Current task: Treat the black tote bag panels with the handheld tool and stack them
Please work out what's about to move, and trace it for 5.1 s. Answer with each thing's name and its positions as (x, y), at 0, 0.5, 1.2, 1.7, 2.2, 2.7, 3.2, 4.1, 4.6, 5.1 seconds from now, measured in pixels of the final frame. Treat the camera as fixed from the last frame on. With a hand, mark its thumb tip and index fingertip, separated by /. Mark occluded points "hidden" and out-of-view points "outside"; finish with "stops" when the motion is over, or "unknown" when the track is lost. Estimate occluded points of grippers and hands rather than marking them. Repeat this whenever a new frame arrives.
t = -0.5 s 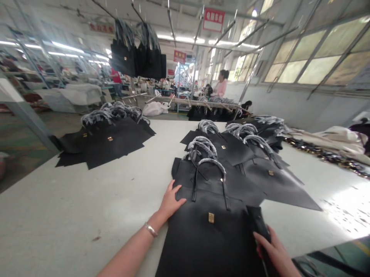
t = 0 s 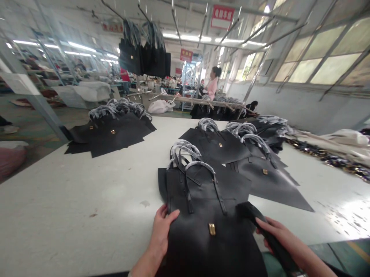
black handheld tool with hose: (269, 237) (266, 222) (259, 197) (244, 208) (227, 224) (216, 216) (194, 214) (190, 212) (274, 220) (301, 267)
black tote panel with gold clasp: (212, 245) (216, 239) (216, 236) (218, 239) (214, 247) (211, 243) (209, 239) (206, 238) (211, 221) (208, 217)
left hand: (178, 211)/(171, 204) (193, 217)/(196, 201) (202, 226)/(208, 210) (204, 227)/(210, 210) (194, 238)/(195, 227) (196, 238)/(194, 229) (195, 239)/(194, 229) (195, 237)/(194, 231) (190, 209)/(189, 199) (235, 219)/(239, 215)
right hand: (254, 218)/(256, 225) (247, 200)/(249, 209) (247, 184)/(250, 190) (230, 191)/(233, 197) (212, 213)/(213, 217) (198, 204)/(202, 211) (178, 206)/(183, 212) (174, 204)/(178, 208) (255, 201)/(260, 208) (278, 236)/(280, 246)

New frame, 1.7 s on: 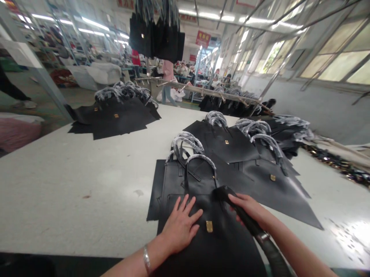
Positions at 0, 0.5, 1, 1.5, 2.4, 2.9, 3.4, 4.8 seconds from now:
black handheld tool with hose: (243, 215) (220, 231) (209, 220) (185, 214) (181, 211) (277, 239) outside outside
black tote panel with gold clasp: (208, 242) (203, 250) (200, 246) (198, 241) (195, 240) (203, 223) (201, 217) (201, 214)
left hand: (195, 227)/(204, 211) (183, 237)/(186, 227) (185, 238)/(184, 228) (184, 238)/(185, 228) (184, 236)/(184, 229) (183, 206)/(183, 195) (230, 224)/(236, 220) (252, 228)/(250, 226)
right hand: (229, 194)/(231, 201) (206, 217)/(206, 219) (191, 203)/(196, 211) (169, 203)/(175, 209) (165, 200)/(170, 204) (258, 212)/(262, 220) (278, 254)/(277, 265) outside/(296, 274)

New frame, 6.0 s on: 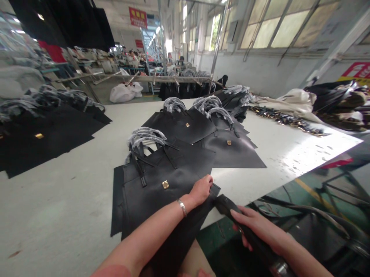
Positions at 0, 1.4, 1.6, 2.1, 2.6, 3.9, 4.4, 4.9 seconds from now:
black handheld tool with hose: (244, 229) (256, 222) (253, 220) (241, 211) (249, 211) hidden hidden (243, 208)
black tote panel with gold clasp: (171, 205) (170, 206) (170, 207) (168, 207) (168, 208) (176, 195) (211, 170) (176, 216)
left hand: (211, 184)/(212, 185) (215, 183)/(216, 185) (210, 185)/(212, 184) (209, 194)/(209, 180) (207, 191)/(210, 182) (172, 167)/(170, 167) (151, 112)/(159, 125) (136, 171)/(132, 169)
right hand: (229, 208)/(228, 213) (245, 206)/(244, 198) (242, 206)/(238, 198) (227, 194)/(225, 195) (233, 194)/(231, 193) unknown

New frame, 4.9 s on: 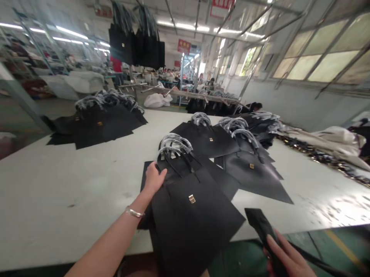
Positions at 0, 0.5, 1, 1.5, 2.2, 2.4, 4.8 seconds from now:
black handheld tool with hose: (266, 235) (221, 204) (216, 194) (200, 209) (179, 209) (188, 193) (212, 214)
black tote panel with gold clasp: (195, 219) (192, 215) (194, 213) (194, 218) (193, 218) (192, 217) (130, 209)
left hand: (168, 168)/(165, 166) (204, 222)/(205, 206) (203, 221)/(204, 207) (201, 235)/(201, 221) (201, 239)/(199, 232) (198, 242)/(197, 229) (122, 171)/(114, 165)
right hand: (266, 235)/(265, 226) (208, 187)/(208, 187) (204, 181)/(204, 184) (190, 201)/(192, 196) (167, 200)/(168, 193) (176, 181)/(181, 173) (211, 216)/(213, 205)

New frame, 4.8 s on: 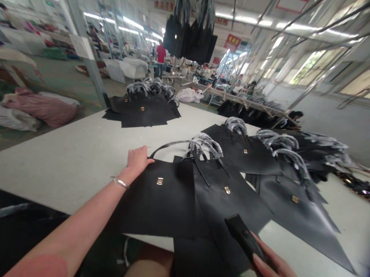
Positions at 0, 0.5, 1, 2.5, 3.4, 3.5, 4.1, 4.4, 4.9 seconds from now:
black handheld tool with hose: (247, 243) (284, 274) outside outside outside outside outside outside outside
black tote panel with gold clasp: (157, 198) (136, 179) stops
black tote panel with gold clasp: (230, 206) (224, 216) (218, 229) (218, 235) (219, 236) (220, 235) (228, 240) (223, 235) (218, 232)
left hand: (157, 159)/(151, 151) (221, 212)/(224, 198) (216, 215)/(215, 207) (232, 255)/(239, 241) (274, 276)/(270, 272) outside/(270, 273) (277, 262)/(268, 261) (249, 248)/(251, 233) (251, 254)/(250, 234)
right hand: (251, 249)/(245, 230) (280, 257)/(276, 248) outside (311, 268)/(310, 275) outside outside outside outside outside

